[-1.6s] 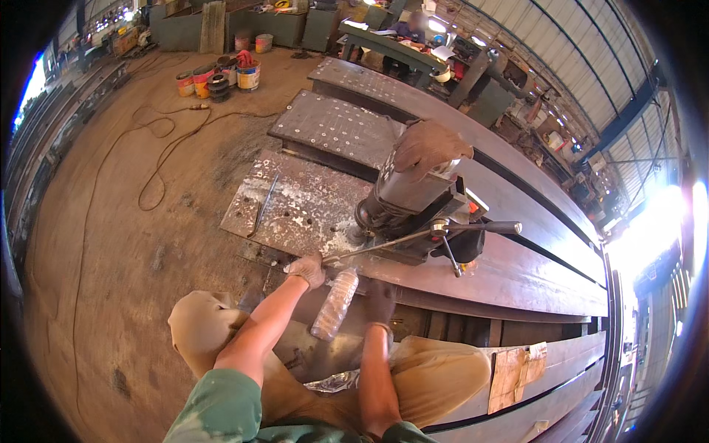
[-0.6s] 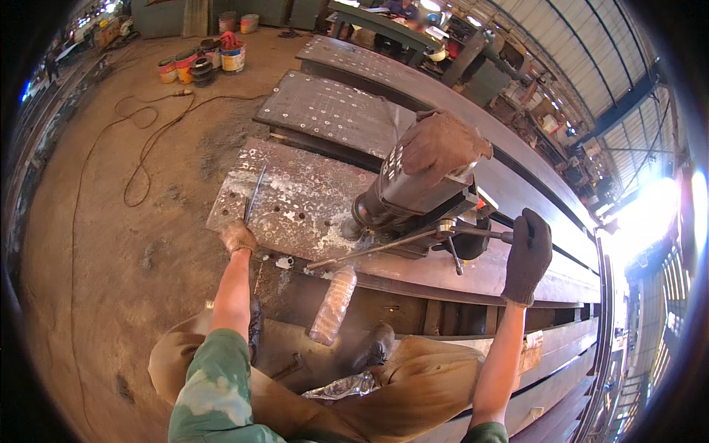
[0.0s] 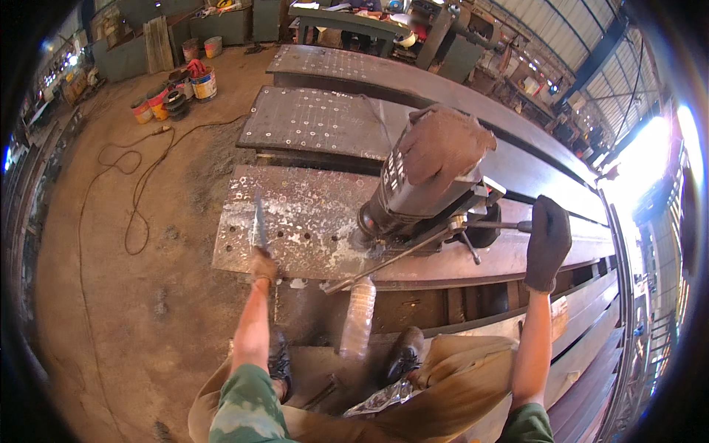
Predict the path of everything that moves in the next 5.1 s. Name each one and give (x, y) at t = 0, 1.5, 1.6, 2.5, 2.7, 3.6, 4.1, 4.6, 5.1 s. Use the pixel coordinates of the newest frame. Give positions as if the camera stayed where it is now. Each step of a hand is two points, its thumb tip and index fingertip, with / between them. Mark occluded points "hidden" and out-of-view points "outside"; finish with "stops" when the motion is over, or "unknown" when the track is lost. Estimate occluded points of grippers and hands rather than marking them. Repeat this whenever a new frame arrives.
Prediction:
magnetic drill press with feed handles: (430, 194) (438, 204) (441, 205) (441, 204) (437, 200) (412, 192) stops
flat metal file: (260, 221) (194, 261) (209, 263) (265, 241) (264, 232) (267, 246) stops
left hand: (268, 253)/(259, 248) (233, 281)/(220, 278) (236, 280)/(222, 278) (263, 274)/(258, 272) (269, 261)/(256, 259) (343, 287)/(335, 275) (347, 294)/(339, 279) stops
right hand: (540, 209)/(543, 201) (531, 206)/(532, 197) (531, 207)/(532, 197) (536, 210)/(535, 201) (536, 211)/(536, 202) (420, 298)/(427, 278) (344, 327)/(361, 320) stops

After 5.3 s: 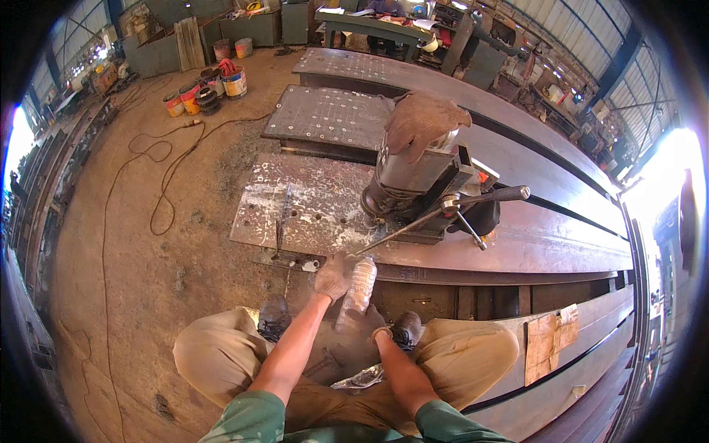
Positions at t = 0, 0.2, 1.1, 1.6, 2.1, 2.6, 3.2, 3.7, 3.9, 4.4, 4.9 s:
right hand: (347, 312)/(360, 305) (350, 312)/(363, 307) (347, 307)/(357, 302) (350, 308)/(360, 300) (364, 307)/(377, 305) (364, 307)/(375, 305) (364, 308)/(372, 308) (369, 304)/(375, 307) (370, 305)/(375, 307) (346, 304)/(360, 302) (350, 305)/(364, 302)

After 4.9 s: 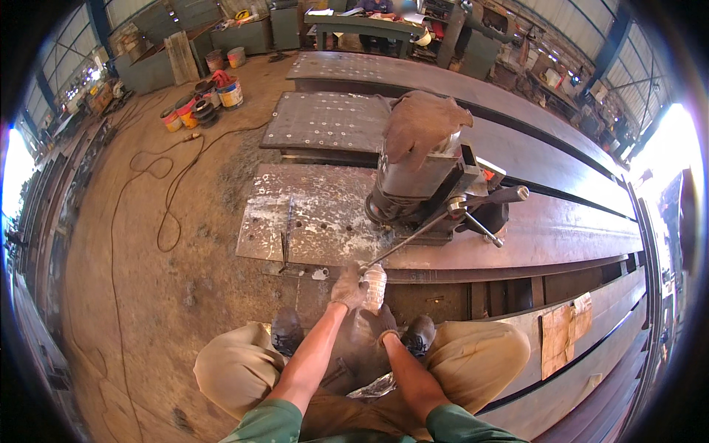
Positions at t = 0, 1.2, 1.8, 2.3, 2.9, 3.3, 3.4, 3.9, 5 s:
magnetic drill press with feed handles: (423, 181) (423, 181) (426, 180) (423, 181) (462, 197) (437, 174) (432, 170) (425, 165) (444, 172)
clear plastic water bottle: (372, 293) (373, 295) (374, 296) (372, 299) (424, 315) (424, 315) (424, 315) (373, 305) (371, 304)
left hand: (367, 282)/(356, 264) (370, 282)/(359, 266) (369, 277)/(359, 265) (367, 271)/(359, 269) (463, 193)/(454, 161) (568, 223)/(568, 196) (534, 270)/(537, 249) (364, 324)/(361, 321) (293, 255)/(282, 255)
right hand: (363, 311)/(377, 307) (364, 312)/(377, 306) (362, 310)/(377, 308) (370, 307)/(388, 304) (520, 180)/(528, 137) (585, 177)/(582, 165) (585, 193)/(585, 184) (456, 235)/(464, 234) (459, 227)/(464, 241)

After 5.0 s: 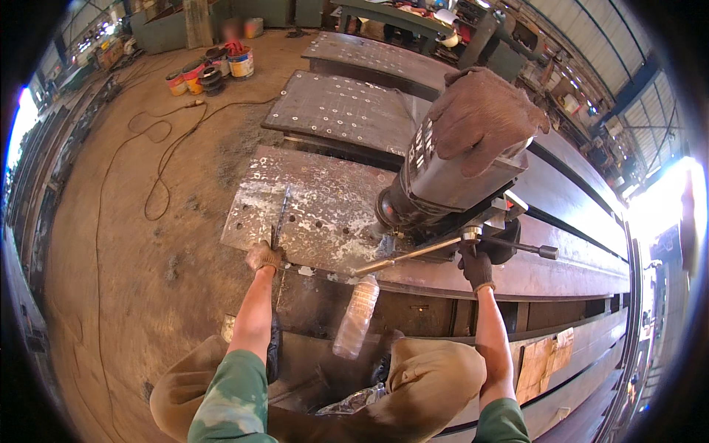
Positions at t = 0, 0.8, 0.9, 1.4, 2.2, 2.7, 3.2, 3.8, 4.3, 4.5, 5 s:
flat metal file: (280, 219) (358, 250) (348, 247) (326, 243) (335, 274) (342, 270) (349, 267) (367, 266) (275, 229) (292, 249) (350, 218)
left hand: (277, 250)/(265, 248) (334, 280)/(329, 273) (332, 276)/(326, 270) (328, 276)/(321, 275) (307, 279)/(312, 271) (280, 286)/(276, 277) (318, 268)/(328, 262) (328, 252)/(336, 250) (268, 261)/(264, 261) (290, 281)/(289, 275) (325, 248)/(321, 245)

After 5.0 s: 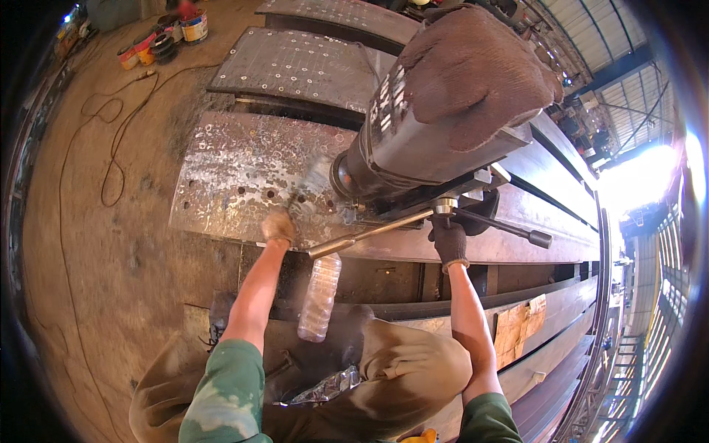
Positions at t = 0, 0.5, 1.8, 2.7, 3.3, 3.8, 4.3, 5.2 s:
magnetic drill press with feed handles: (432, 150) (434, 149) (446, 146) (428, 147) (413, 142) (398, 133) (424, 148) (429, 158)
flat metal file: (308, 185) (269, 187) (266, 206) (252, 248) (242, 262) (295, 403) stops
left hand: (283, 218)/(279, 215) (259, 222)/(258, 217) (258, 232)/(256, 228) (239, 272)/(236, 272) (250, 298)/(237, 300) (229, 202)/(208, 193) (540, 103)/(515, 65) (503, 85)/(469, 39)
right hand: (432, 216)/(433, 234) (434, 217)/(434, 234) (440, 215)/(438, 228) (434, 213)/(433, 226) (429, 209)/(430, 232) (426, 222)/(429, 229) (478, 246)/(485, 255) (489, 212)/(496, 218)

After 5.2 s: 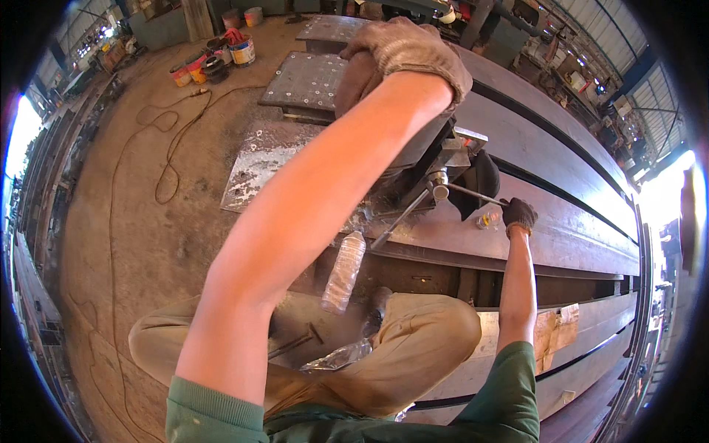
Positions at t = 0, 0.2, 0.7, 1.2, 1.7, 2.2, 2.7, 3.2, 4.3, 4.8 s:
magnetic drill press with feed handles: (427, 142) (405, 139) (396, 127) (407, 137) (405, 143) (399, 141) (405, 153) (402, 150) (393, 146) (395, 147)
left hand: (439, 61)/(416, 38) (446, 57)/(414, 37) (448, 49)/(426, 26) (434, 50)/(407, 29) (424, 54)/(401, 41) (422, 75)/(402, 41) (424, 82)/(404, 44) (418, 75)/(403, 53) (416, 92)/(417, 61) (419, 85)/(417, 66)
right hand: (502, 200)/(511, 207) (502, 207)/(512, 218) (489, 242)/(497, 252) (510, 209)/(519, 217) (520, 189)/(533, 196) (553, 169)/(581, 171) (442, 199)/(446, 198) (451, 193)/(463, 189) (448, 196)/(467, 198) (450, 194)/(471, 194)

